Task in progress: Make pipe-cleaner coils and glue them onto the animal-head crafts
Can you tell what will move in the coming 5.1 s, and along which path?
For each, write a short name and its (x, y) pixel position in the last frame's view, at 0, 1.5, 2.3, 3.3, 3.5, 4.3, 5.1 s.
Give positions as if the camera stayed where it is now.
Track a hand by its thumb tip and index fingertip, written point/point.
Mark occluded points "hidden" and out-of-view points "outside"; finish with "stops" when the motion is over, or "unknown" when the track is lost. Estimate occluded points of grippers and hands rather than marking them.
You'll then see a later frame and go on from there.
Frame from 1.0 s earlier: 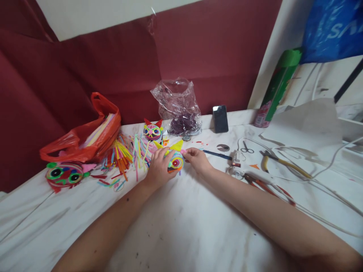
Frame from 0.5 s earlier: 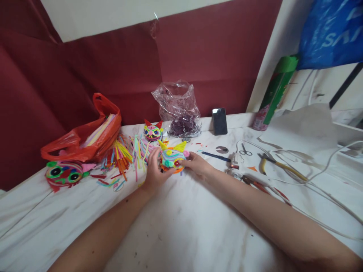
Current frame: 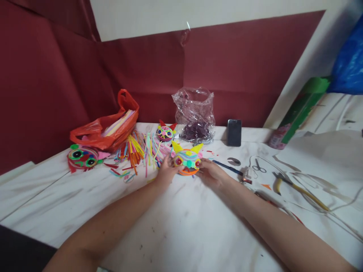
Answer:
left hand: (184, 166)/(175, 152) (181, 165)/(179, 155) (182, 164)/(175, 156) (174, 157)/(172, 159) (175, 158)/(172, 158) (180, 165)/(177, 153) (179, 166)/(178, 155)
right hand: (196, 166)/(196, 160) (197, 156)/(199, 161) (192, 162)/(189, 156) (190, 165)/(188, 161) (190, 165)/(188, 161) (193, 159)/(188, 158) (197, 153)/(197, 158)

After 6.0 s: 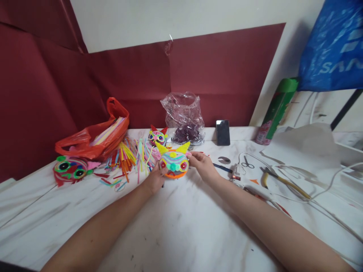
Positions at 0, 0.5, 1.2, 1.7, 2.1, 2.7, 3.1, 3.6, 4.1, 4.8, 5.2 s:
animal-head craft with yellow horns and blue back: (174, 163) (178, 168) (172, 162) (172, 162) (172, 160) (172, 160) (172, 161) (171, 160) (169, 159) (168, 158) (169, 156)
left hand: (169, 169)/(169, 156) (175, 174)/(171, 157) (171, 167)/(163, 155) (168, 164)/(166, 156) (167, 164)/(167, 155) (165, 163)/(169, 156) (165, 162)/(169, 156) (162, 160)/(167, 156) (161, 159)/(166, 157) (157, 156)/(167, 153) (156, 155)/(166, 152)
right hand: (188, 154)/(186, 155) (189, 155)/(190, 154) (187, 162)/(188, 163) (194, 149)/(199, 158) (189, 157)/(191, 159) (188, 158)/(189, 160) (185, 161)/(185, 161) (194, 152)/(194, 156) (195, 152)/(198, 158) (181, 171)/(183, 170) (186, 166)/(187, 169)

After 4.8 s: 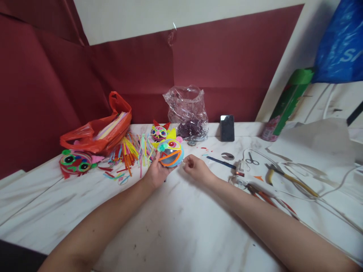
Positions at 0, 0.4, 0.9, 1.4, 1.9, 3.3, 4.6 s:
animal-head craft with yellow horns and blue back: (170, 153) (170, 151) (171, 152) (177, 157) (176, 158) (177, 158) (176, 147)
left hand: (159, 150)/(169, 148) (158, 150)/(167, 147) (157, 152)/(168, 149) (169, 162)/(173, 150) (175, 165)/(167, 149) (175, 165)/(170, 154) unknown
right hand: (183, 166)/(185, 165) (188, 161)/(189, 165) (205, 143)/(208, 147) (196, 141)/(196, 149) (187, 156)/(188, 161) (186, 163)/(183, 157) (188, 162)/(189, 142)

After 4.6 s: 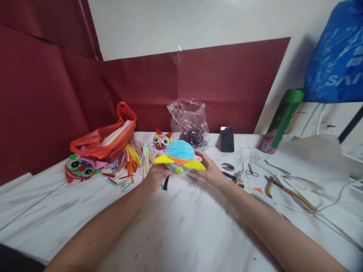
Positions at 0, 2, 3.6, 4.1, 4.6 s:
animal-head craft with yellow horns and blue back: (179, 156) (181, 169) stops
right hand: (190, 171)/(191, 152) (244, 130)/(242, 129) (188, 122)/(190, 121) unknown

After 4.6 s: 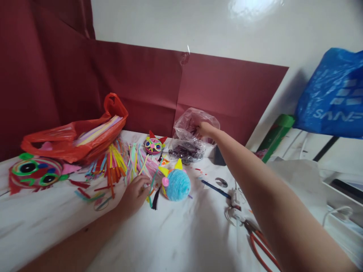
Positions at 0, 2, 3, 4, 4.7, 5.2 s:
purple tassel with cord loop: hidden hidden (195, 153) (201, 244) (198, 252) (200, 253)
left hand: (149, 186)/(152, 185) (144, 178)/(146, 183) unknown
right hand: (194, 129)/(193, 131) (184, 137)/(185, 135) (198, 154)/(197, 162) (221, 218)/(228, 238) (215, 238)/(219, 251) (221, 225)/(228, 247)

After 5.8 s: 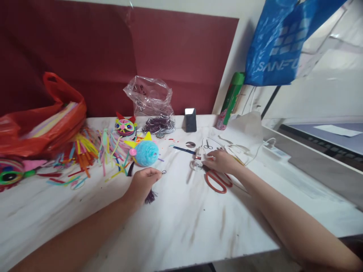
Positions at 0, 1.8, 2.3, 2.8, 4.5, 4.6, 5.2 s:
white hot glue gun: (212, 163) hidden (192, 179) stops

